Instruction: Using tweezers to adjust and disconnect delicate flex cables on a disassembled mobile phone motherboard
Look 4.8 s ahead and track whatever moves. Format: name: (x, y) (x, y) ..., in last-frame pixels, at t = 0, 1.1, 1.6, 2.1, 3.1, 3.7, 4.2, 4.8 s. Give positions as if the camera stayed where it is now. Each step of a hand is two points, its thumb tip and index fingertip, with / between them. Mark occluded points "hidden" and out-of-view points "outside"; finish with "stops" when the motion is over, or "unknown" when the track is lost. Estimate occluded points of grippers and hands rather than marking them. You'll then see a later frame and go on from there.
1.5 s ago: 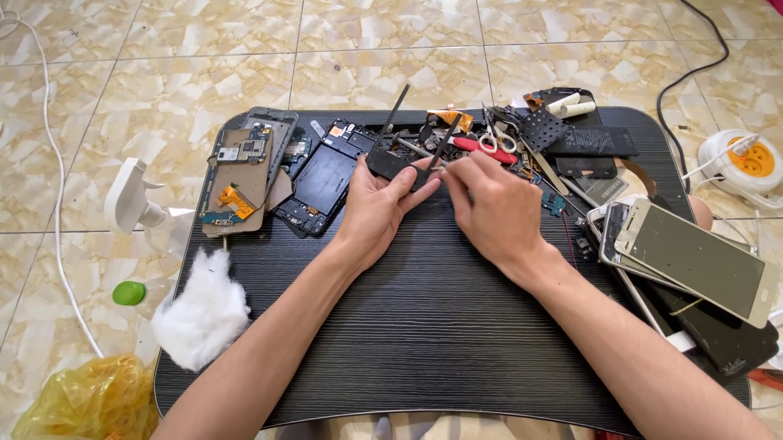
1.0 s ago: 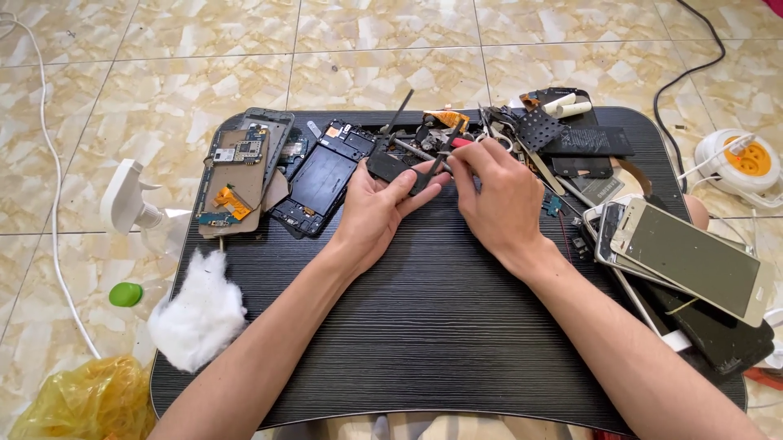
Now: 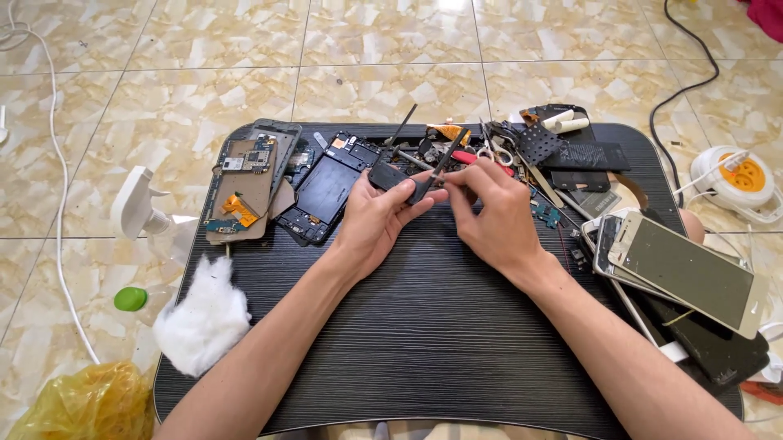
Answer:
black plastic phone frame piece with two prongs: (394, 178) (393, 176) (392, 176) (395, 177) (398, 178) (415, 183) (404, 181) (411, 178)
left hand: (407, 182)/(394, 173) (408, 181)/(392, 161) (403, 179)/(390, 161) (409, 183)/(391, 161) (408, 181)/(393, 162) (406, 175)/(401, 170) (386, 164)/(390, 163) (407, 175)/(416, 148)
right hand: (446, 182)/(442, 181) (456, 173)/(452, 175) (446, 188)/(442, 186) (464, 166)/(463, 168) (461, 170)/(461, 170) (464, 169)/(464, 163) (449, 185)/(441, 178) (454, 181)/(450, 174)

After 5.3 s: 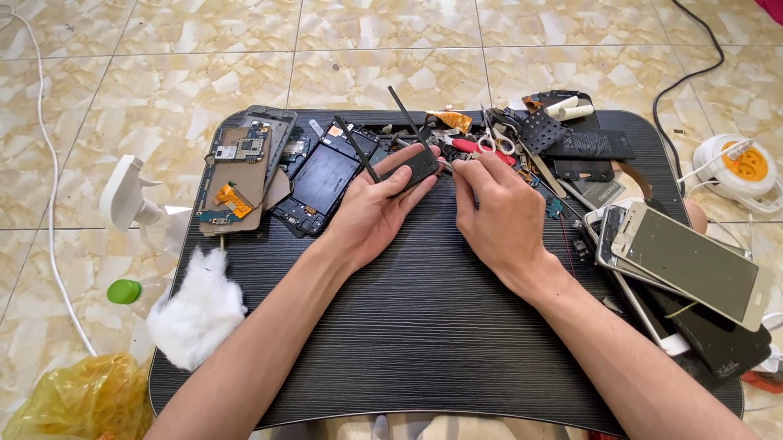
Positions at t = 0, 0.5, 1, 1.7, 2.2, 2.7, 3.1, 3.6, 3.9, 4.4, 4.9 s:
black plastic phone frame piece with two prongs: (411, 169) (408, 168) (407, 170) (410, 172) (414, 169) (415, 167) (413, 164) (399, 162) (396, 161) (397, 158) (416, 175)
silver metal tweezers: (449, 166) (441, 172) (431, 180) (429, 181) (428, 180) (426, 182) (430, 182) (442, 170) (443, 171) (408, 213) (473, 158)
left hand: (407, 167)/(418, 141) (399, 160)/(411, 138) (390, 155)/(411, 139) (397, 159)/(414, 136) (405, 162)/(419, 132) (403, 164)/(414, 134) (404, 160)/(413, 126) (385, 154)/(396, 131) (381, 154)/(395, 134) (379, 153)/(390, 131) (403, 164)/(420, 140)
right hand: (459, 171)/(452, 168) (451, 178)/(446, 176) (440, 185)/(433, 184) (441, 183)/(433, 184) (440, 185)/(431, 181) (442, 181)/(430, 179) (439, 192)/(429, 177) (452, 173)/(452, 165) (446, 174)/(446, 164) (419, 210)/(398, 207) (455, 158)/(460, 139)

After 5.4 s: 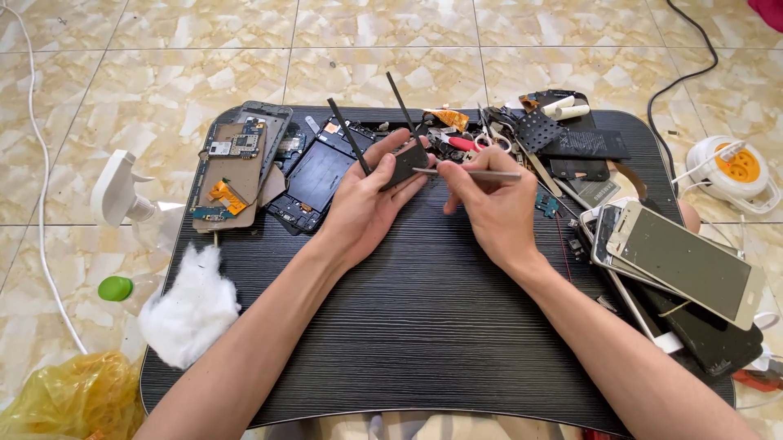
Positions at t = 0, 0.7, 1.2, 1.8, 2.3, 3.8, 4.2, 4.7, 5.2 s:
black plastic phone frame piece with two prongs: (405, 164) (401, 156) (411, 164) (408, 168) (407, 163) (413, 166) (415, 167) (418, 171) (419, 178)
silver metal tweezers: (469, 174) (449, 191) (472, 171) (469, 181) (467, 176) (484, 155) stops
left hand: (388, 154)/(406, 130) (385, 150)/(400, 128) (397, 157)/(413, 129) (396, 155)/(411, 131) (392, 151)/(407, 129) (395, 153)/(415, 141) (397, 154)/(416, 143) (401, 158)/(421, 145) (405, 157)/(424, 146)
right hand: (441, 167)/(456, 181) (418, 187)/(410, 181) (434, 162)/(437, 177) (434, 167)/(423, 168) (434, 173)/(420, 165) (449, 157)/(450, 161) (453, 154)/(456, 164) (452, 151)/(454, 156) (449, 157)/(451, 158)

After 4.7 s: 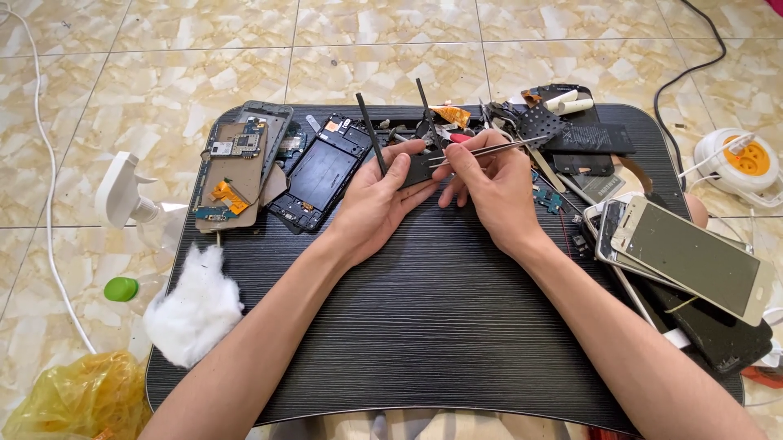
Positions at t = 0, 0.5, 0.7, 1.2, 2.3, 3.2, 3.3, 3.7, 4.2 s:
silver metal tweezers: (487, 150) (487, 151) (498, 150) (497, 147) (492, 150) (482, 170) (473, 175) (479, 168) (480, 165)
left hand: (401, 154)/(421, 141) (405, 153)/(423, 143) (400, 154)/(420, 148) (407, 158)/(415, 143) (403, 157)/(412, 140) (380, 145)/(410, 139) (380, 142)/(412, 137) (383, 143)/(418, 140) (387, 145)/(421, 140)
right hand: (452, 146)/(454, 152) (449, 153)/(451, 153) (469, 147)/(469, 151) (459, 155)/(463, 146) (449, 156)/(454, 149) (437, 164)/(448, 157) (432, 172)/(440, 159) (439, 167)/(438, 156) (441, 161)/(443, 152)

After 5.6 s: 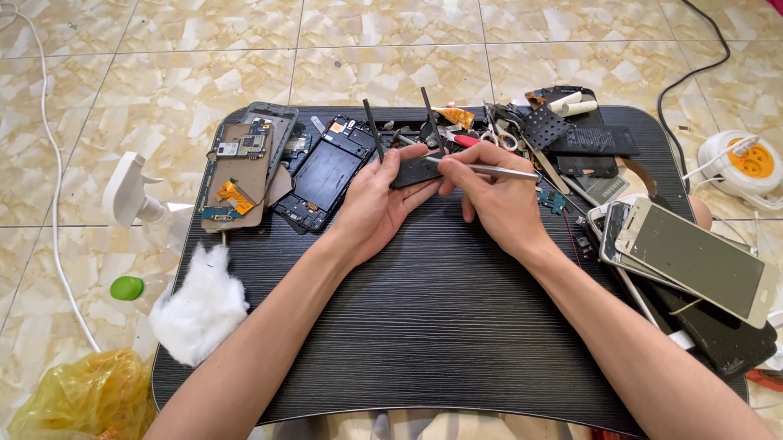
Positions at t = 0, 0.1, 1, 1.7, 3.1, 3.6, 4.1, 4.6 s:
black plastic phone frame piece with two prongs: (416, 171) (418, 170) (421, 169) (444, 149) (435, 156) (447, 148) (417, 129) (416, 134)
silver metal tweezers: (482, 167) (473, 178) (491, 169) (504, 157) (514, 161) (515, 155) (512, 158) (499, 163)
left hand: (388, 147)/(421, 144) (389, 147)/(420, 143) (396, 145)/(434, 139) (406, 152)/(440, 147) (377, 136)/(446, 157) (437, 193)/(447, 162) (426, 180)/(425, 144) (424, 179)/(425, 147)
right hand: (445, 166)/(443, 163) (437, 179)/(434, 173) (449, 161)/(451, 150) (462, 144)/(466, 143) (471, 145)/(481, 155) (477, 140)/(485, 143) (480, 142)/(483, 139) (456, 163)/(465, 146)

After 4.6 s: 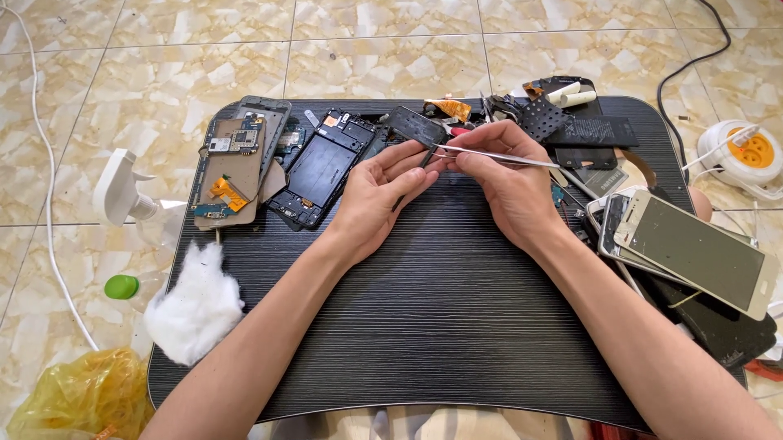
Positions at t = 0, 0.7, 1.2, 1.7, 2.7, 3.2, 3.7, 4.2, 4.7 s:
silver metal tweezers: (498, 155) (494, 156) (492, 157) (491, 157) (491, 157) (493, 156) (492, 155) (483, 168) (489, 162)
right hand: (454, 156)/(463, 138) (450, 158)/(455, 147) (447, 158)/(453, 147) (448, 160)/(453, 147) (450, 158)/(455, 148) (448, 157)/(456, 146) (448, 155)/(455, 145) (437, 167)/(448, 161) (444, 156)/(456, 156)

